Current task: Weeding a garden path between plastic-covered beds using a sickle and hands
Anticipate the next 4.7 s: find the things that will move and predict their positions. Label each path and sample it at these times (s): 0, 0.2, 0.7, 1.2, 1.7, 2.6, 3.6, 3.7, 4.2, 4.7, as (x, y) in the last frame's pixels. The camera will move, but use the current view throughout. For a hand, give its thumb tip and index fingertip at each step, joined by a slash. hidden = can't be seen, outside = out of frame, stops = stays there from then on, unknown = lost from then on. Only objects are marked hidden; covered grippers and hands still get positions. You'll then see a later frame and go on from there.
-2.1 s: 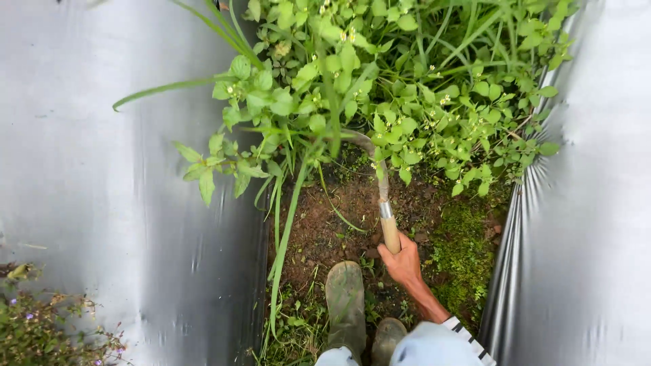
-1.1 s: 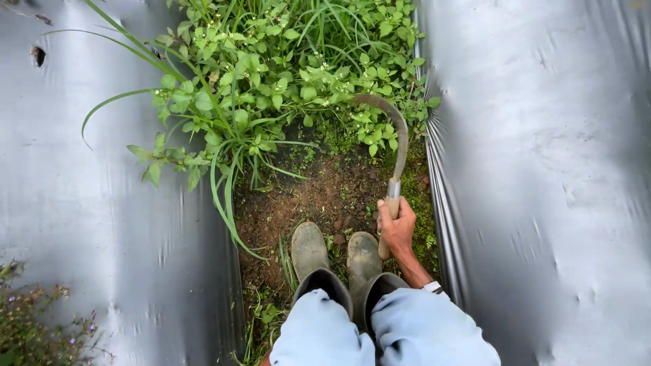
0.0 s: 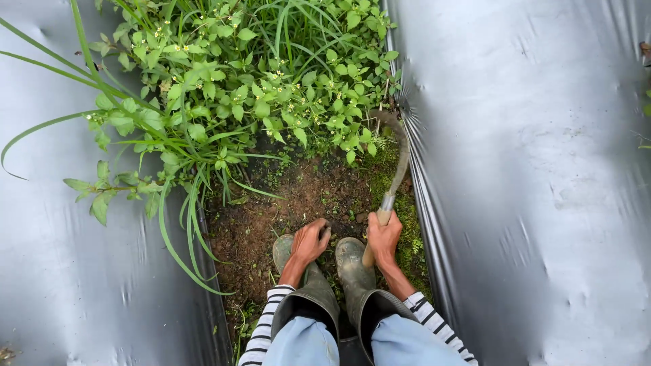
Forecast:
sickle with wooden handle: (395, 186) (395, 185) (388, 196) (415, 199) (388, 209) (398, 189) (379, 167) (381, 171) (395, 165) (392, 157)
left hand: (330, 230)/(330, 227) (333, 232)/(330, 228) (332, 231)/(324, 234) (332, 237)/(322, 239) (332, 237)/(320, 241) (334, 232)/(324, 236) (334, 233)/(325, 235) (334, 232)/(325, 234) (334, 235)/(324, 237) (338, 244)/(334, 240)
right hand: (373, 212)/(375, 214) (375, 210)/(376, 211) (376, 221)/(378, 220) (387, 228)/(389, 225) (379, 235)/(384, 230) (371, 211)/(372, 215) (364, 192)/(365, 196) (363, 196)/(364, 200) (365, 190)/(365, 194) (366, 181)/(370, 188)

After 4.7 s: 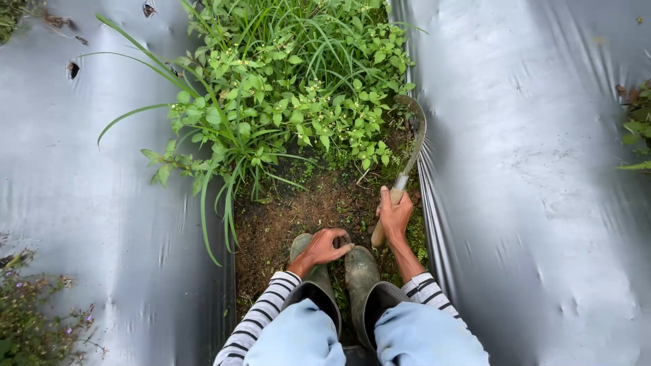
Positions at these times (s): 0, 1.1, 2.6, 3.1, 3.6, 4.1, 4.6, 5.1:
sickle with wooden handle: (407, 170) (423, 164) (418, 141) (416, 145) (424, 135) (412, 150) (421, 161) (423, 151)
left hand: (351, 246)/(348, 243) (359, 226)/(357, 226) stops
right hand: (383, 189)/(385, 196) (393, 183)/(393, 188) (393, 169)/(394, 171) (395, 167)/(395, 170) (398, 159)/(399, 163) (391, 175)/(393, 176) (392, 185)/(392, 187) (392, 179)/(393, 182)

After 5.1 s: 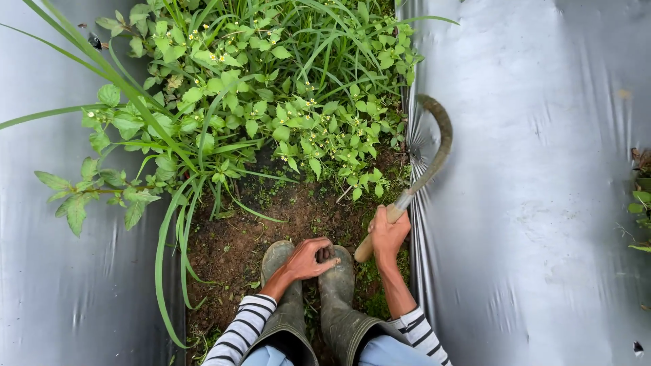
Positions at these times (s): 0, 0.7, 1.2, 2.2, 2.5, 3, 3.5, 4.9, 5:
sickle with wooden handle: (419, 184) (424, 186) (412, 162) (376, 192) (382, 189) (371, 212) (375, 218) (417, 241) (379, 240)
left hand: (336, 261)/(332, 257) (336, 261)/(332, 256) (337, 261)/(333, 255) (337, 258)/(334, 254) (338, 258)/(334, 253) (338, 259)/(334, 252) (339, 258)/(336, 254) (351, 257)/(348, 256) (352, 253)/(349, 253)
right hand: (381, 210)/(381, 214) (382, 210)/(383, 212) (380, 190)/(381, 192) (361, 216)/(362, 215) (362, 215)/(364, 216) (356, 231)/(358, 233) (357, 246)/(361, 251) (376, 266)/(374, 275) (366, 269)/(365, 275)

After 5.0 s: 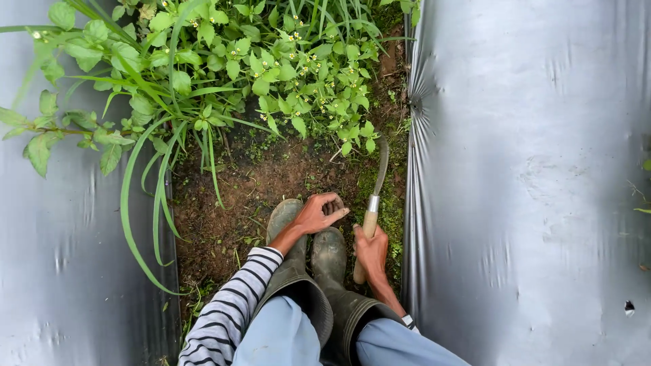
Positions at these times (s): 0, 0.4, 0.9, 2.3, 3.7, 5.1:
sickle with wooden handle: (375, 195) (417, 173) (420, 171) (387, 171) (393, 182) (376, 200)
left hand: (346, 208)/(344, 208) (371, 159)/(375, 147) (404, 132)/(396, 133) (316, 172)/(307, 159) (309, 166)/(308, 172) (335, 190)/(331, 181)
right hand: (360, 225)/(359, 231) (375, 199)/(375, 208) (382, 197)/(383, 205) (361, 208)/(362, 214) (366, 220)/(366, 223) (355, 236)/(355, 241)

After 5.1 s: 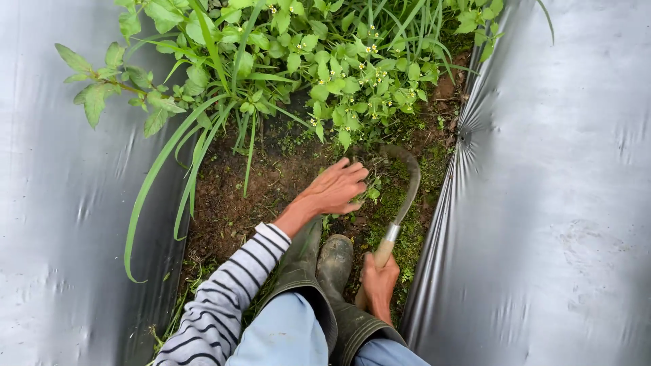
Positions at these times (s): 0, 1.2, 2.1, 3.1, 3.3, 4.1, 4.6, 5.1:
sickle with wooden handle: (397, 221) (405, 193) (429, 178) (411, 193) (409, 185) (412, 203) (440, 198) (431, 207)
left hand: (359, 202)/(357, 191) (319, 183)/(334, 174) (334, 178)/(352, 174) (357, 194)/(372, 174) (360, 200)/(375, 175) (363, 187)/(377, 158) (360, 185)/(374, 156) (359, 183)/(373, 154)
right hand: (368, 252)/(367, 257) (372, 227)/(372, 234) (382, 207)/(380, 211) (385, 228)/(393, 234) (392, 225)/(399, 228) (390, 249)/(398, 247) (400, 241)/(407, 241) (399, 249)/(408, 249)

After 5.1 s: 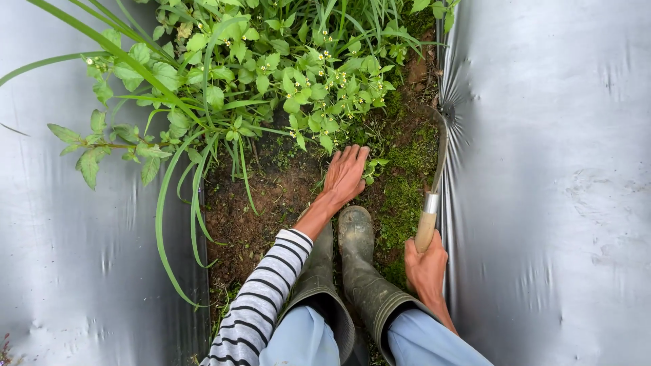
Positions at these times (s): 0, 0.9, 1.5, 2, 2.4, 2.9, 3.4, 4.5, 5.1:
sickle with wooden handle: (433, 190) (432, 181) (408, 172) (406, 187) (411, 188) (418, 170) (393, 195) (392, 185) (410, 178)
left hand: (359, 181)/(366, 150) (368, 159)/(380, 134) (320, 173)/(332, 160) (327, 203)/(331, 173) (318, 198)/(334, 182) (320, 199)/(335, 182) (321, 204)/(334, 183) (323, 205)/(333, 184) (330, 193)/(347, 181)
right hand: (410, 238)/(420, 236) (403, 229)/(408, 232) (390, 209)/(392, 212) (384, 227)/(388, 230) (387, 232)/(389, 233) (385, 217)/(387, 218) (380, 236)/(381, 235) (383, 225)/(384, 225) (386, 225)/(386, 225)

